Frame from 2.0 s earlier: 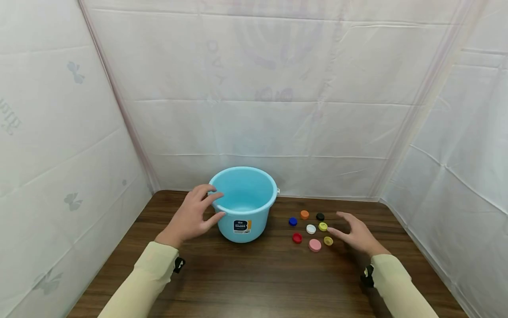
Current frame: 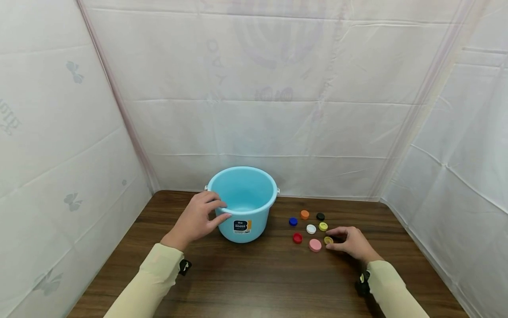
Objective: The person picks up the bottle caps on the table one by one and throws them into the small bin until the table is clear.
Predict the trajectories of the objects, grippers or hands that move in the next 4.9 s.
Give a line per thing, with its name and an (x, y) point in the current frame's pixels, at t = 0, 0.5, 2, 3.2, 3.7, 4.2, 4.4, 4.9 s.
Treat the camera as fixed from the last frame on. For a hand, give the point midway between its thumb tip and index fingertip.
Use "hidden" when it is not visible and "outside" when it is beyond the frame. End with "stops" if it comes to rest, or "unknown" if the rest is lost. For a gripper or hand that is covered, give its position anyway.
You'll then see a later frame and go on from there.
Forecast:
golden yellow bottle cap: (328, 240) (328, 240) (329, 237) (327, 230) (324, 225) (321, 220) (319, 219) (315, 215)
right hand: (321, 240) (321, 241) (321, 238) (320, 231) (317, 227) (314, 223) (312, 221) (308, 218)

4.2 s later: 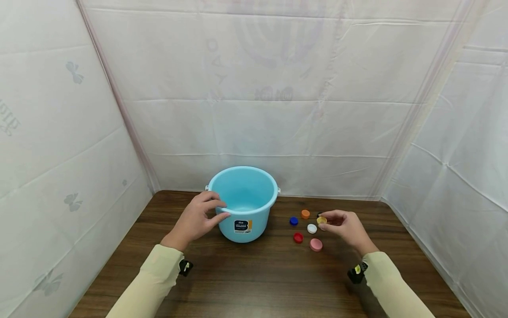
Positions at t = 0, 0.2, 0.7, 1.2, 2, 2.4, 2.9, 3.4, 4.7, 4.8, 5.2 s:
golden yellow bottle cap: (321, 220) (320, 218) (316, 215) (313, 210) (306, 203) (302, 200) (297, 198) (291, 195) (277, 188) (275, 188) (270, 186)
right hand: (314, 223) (312, 220) (309, 217) (305, 213) (299, 205) (295, 202) (289, 200) (284, 198) (268, 191) (267, 190) (263, 187)

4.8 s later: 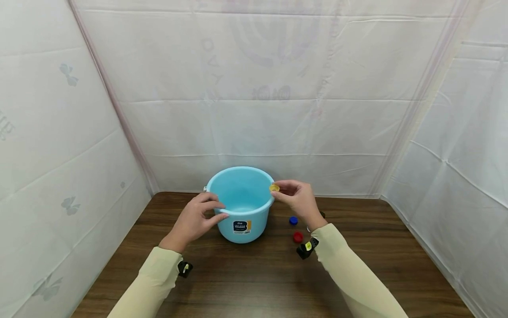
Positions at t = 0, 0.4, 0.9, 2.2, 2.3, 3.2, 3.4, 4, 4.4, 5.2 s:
right hand: (266, 190) (261, 187) (259, 186) (255, 185) (255, 185) (260, 186) (263, 186) (272, 189) (277, 191) (288, 197)

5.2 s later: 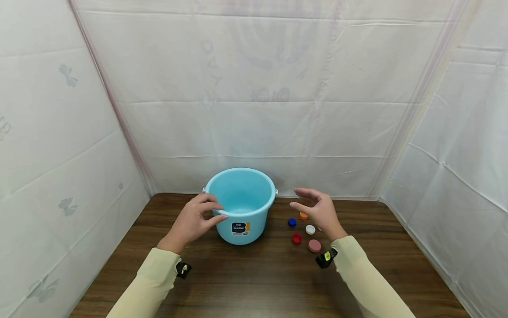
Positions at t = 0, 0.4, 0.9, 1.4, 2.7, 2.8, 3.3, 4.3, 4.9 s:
right hand: (287, 198) (290, 203) (293, 212) (297, 220) (305, 241) (306, 242) (306, 243) stops

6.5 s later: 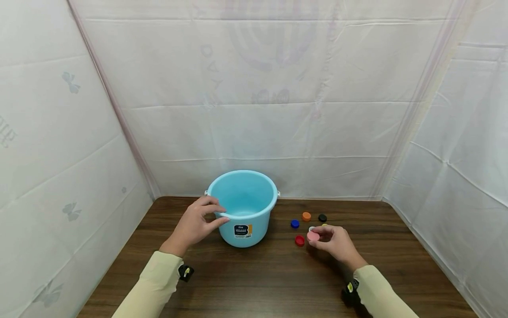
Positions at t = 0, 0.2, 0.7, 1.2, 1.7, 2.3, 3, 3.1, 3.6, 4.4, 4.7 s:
pink bottle cap: (313, 236) (312, 234) (310, 230) (307, 222) (306, 215) (302, 208) (296, 201) (295, 201) (290, 198) (280, 192) (275, 189)
right hand: (304, 238) (304, 237) (301, 232) (300, 225) (298, 218) (294, 211) (288, 204) (287, 203) (282, 201) (270, 195) (266, 191)

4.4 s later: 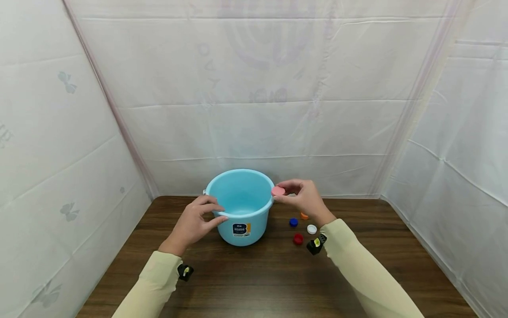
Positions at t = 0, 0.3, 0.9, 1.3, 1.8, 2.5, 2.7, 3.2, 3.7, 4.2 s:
pink bottle cap: (278, 191) (273, 188) (262, 186) (259, 187) (258, 187) (253, 194) hidden hidden hidden hidden
right hand: (269, 194) (264, 190) (253, 188) (250, 187) (249, 188) (248, 187) (248, 186) (251, 186) (260, 189) (270, 197)

